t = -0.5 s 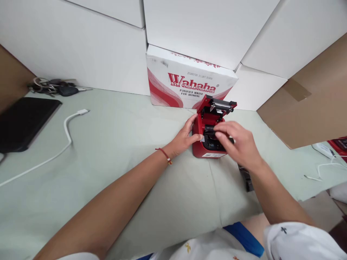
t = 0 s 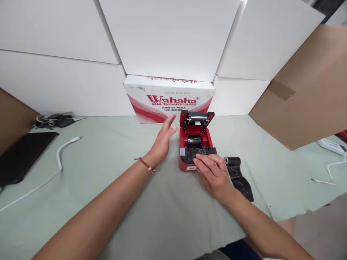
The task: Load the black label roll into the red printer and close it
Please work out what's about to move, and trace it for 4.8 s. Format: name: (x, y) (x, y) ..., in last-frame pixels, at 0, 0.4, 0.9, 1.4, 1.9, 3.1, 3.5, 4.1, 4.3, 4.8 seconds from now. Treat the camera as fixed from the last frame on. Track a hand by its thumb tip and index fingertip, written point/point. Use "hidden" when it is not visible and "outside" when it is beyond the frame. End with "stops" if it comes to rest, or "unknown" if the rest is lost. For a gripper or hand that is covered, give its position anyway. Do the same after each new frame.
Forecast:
black label roll: (195, 142) (199, 154) (198, 155) (195, 154) (196, 141) (219, 172) stops
black label roll: (234, 167) (234, 167) (234, 167) (234, 167) (234, 167) (236, 165) (241, 156) (200, 149) (196, 148) (193, 144)
left hand: (177, 126)/(178, 115) (180, 151)/(188, 146) (185, 152)/(178, 123) (187, 153)/(179, 124) (186, 152)/(181, 126) (184, 152)/(182, 128) (184, 151)/(183, 127) (185, 152)/(184, 127) (185, 151)/(184, 127) (178, 138)/(176, 119)
right hand: (202, 167)/(193, 157) (204, 169)/(192, 162) (206, 170)/(194, 160) (202, 149)/(196, 150) (199, 141)/(196, 138) (234, 160)/(227, 156) (236, 157)/(231, 153) (197, 139)/(193, 138) (193, 141)/(188, 140) (198, 168)/(189, 158)

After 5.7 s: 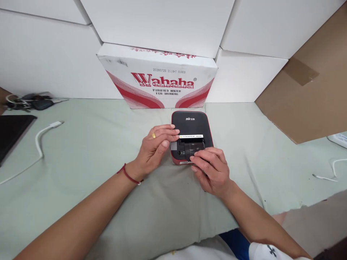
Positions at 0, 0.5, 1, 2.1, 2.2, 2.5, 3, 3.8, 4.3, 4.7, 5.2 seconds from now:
black label roll: (215, 165) (215, 165) (215, 165) (215, 165) (215, 165) (215, 165) (213, 153) (188, 135) (189, 133) (192, 132) (193, 147)
black label roll: (192, 148) (192, 149) (187, 136) (230, 132) (239, 141) (232, 151) (234, 160) stops
left hand: (168, 143)/(181, 141) (176, 142)/(169, 110) (177, 145)/(176, 117) (177, 143)/(178, 118) (177, 143)/(177, 118) (176, 143)/(177, 118) (176, 142)/(177, 118) (176, 143)/(177, 118) (174, 134)/(173, 115) (172, 102)/(178, 96) (172, 134)/(183, 135)
right hand: (194, 167)/(186, 159) (201, 163)/(187, 160) (200, 161)/(188, 160) (225, 139)/(227, 132) (234, 145)/(236, 140) (228, 150)/(225, 149) (209, 155)/(200, 149) (188, 137)/(182, 134) (197, 161)/(182, 157) (206, 158)/(192, 155) (206, 162)/(195, 157)

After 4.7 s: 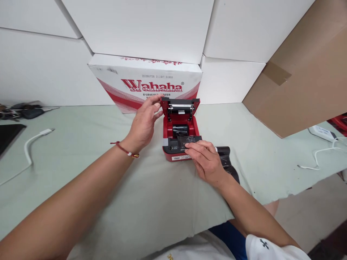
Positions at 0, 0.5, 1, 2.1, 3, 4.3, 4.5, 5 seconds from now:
black label roll: (181, 131) (183, 144) (182, 145) (184, 133) (207, 155) stops
black label roll: (224, 155) (224, 155) (224, 155) (224, 155) (223, 154) (176, 136) (170, 132) (177, 133)
left hand: (160, 104)/(165, 98) (161, 134)/(172, 134) (169, 142)/(159, 110) (170, 140)/(169, 115) (168, 139)/(168, 115) (171, 139)/(167, 113) (169, 139)/(166, 113) (164, 122)/(159, 100)
right hand: (195, 154)/(181, 152) (195, 158)/(183, 153) (195, 157)/(182, 152) (185, 134)/(183, 129) (226, 153)/(219, 148) (176, 132)/(170, 132) (180, 158)/(172, 151) (189, 161)/(174, 150)

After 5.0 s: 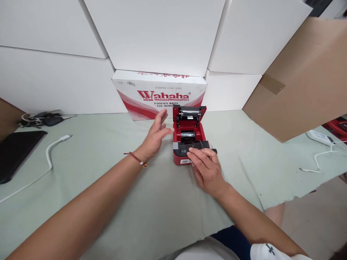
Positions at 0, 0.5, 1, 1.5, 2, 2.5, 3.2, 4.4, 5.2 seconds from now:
black label roll: (213, 158) (213, 158) (213, 158) (213, 158) (213, 158) (213, 158) (213, 158) (213, 164) (190, 137)
black label roll: (188, 136) (194, 141) (194, 150) (195, 149) (195, 149) (193, 150) (195, 141) (233, 158) (233, 158)
left hand: (175, 128)/(169, 108) (162, 117)/(176, 121) (173, 140)/(179, 140) (173, 136)/(181, 141) (179, 148)/(180, 134) (179, 147)/(172, 122) (178, 147)/(176, 127) stops
right hand: (198, 163)/(186, 152) (202, 166)/(191, 157) (201, 166)/(190, 161) (207, 143)/(200, 135) (206, 147)/(201, 137) (199, 163)/(189, 152) (192, 139)/(190, 137) (216, 163)/(209, 158) (192, 135)/(189, 133)

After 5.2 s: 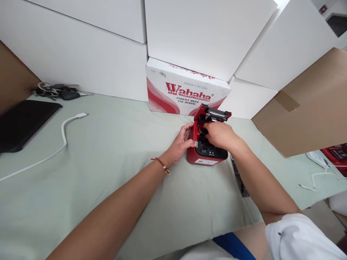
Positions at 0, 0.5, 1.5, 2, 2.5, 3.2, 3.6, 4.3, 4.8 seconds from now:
black label roll: (205, 136) (208, 135) (221, 146) (222, 147) (218, 147) (209, 140) (213, 135) (222, 180) (222, 180)
black label roll: (240, 181) (240, 181) (240, 181) (240, 181) (240, 181) (240, 181) (240, 181) (237, 159) (255, 172)
left hand: (197, 144)/(195, 125) (197, 141)/(195, 126) (200, 129)/(204, 137) (202, 141)/(204, 137) (200, 145)/(192, 115) (199, 142)/(196, 121) stops
right hand: (209, 135)/(205, 132) (211, 164)/(207, 155) (227, 162)/(221, 155) (226, 160)/(220, 156) (225, 161)/(218, 156) (211, 138)/(205, 133) (220, 138)/(215, 133) (240, 155)/(233, 153) (252, 171)/(242, 167)

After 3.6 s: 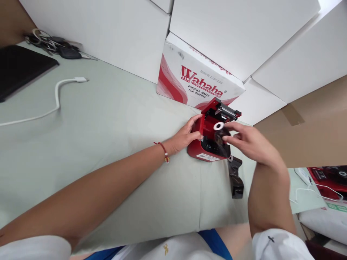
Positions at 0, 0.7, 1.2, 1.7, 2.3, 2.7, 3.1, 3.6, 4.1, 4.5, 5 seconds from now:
red printer with black lid: (211, 134) (212, 134) (213, 133) (210, 133) (211, 133) (215, 132) (220, 136) (217, 134) (216, 136) (213, 133) (211, 134)
black label roll: (222, 132) (221, 177) stops
black label roll: (235, 165) (233, 162) (251, 177) (213, 140) (210, 133) (214, 133) (216, 134) (212, 145) (213, 147) (211, 133) (214, 139)
left hand: (202, 137)/(204, 116) (202, 137)/(204, 115) (202, 137)/(204, 116) (202, 137)/(204, 116) (203, 137)/(205, 116) (201, 123)/(201, 109) (210, 104)/(217, 108) (203, 130)/(208, 135) (205, 138)/(204, 108) (205, 138)/(206, 113) (202, 138)/(207, 116)
right hand: (225, 138)/(221, 131) (237, 159)/(231, 155) (250, 176)/(240, 170) (215, 133)/(209, 130) (218, 149)/(214, 142) (215, 158)/(213, 148) (219, 159)/(215, 149) (219, 161)/(215, 150) (219, 162)/(218, 148) (224, 158)/(218, 153) (211, 136)/(208, 133)

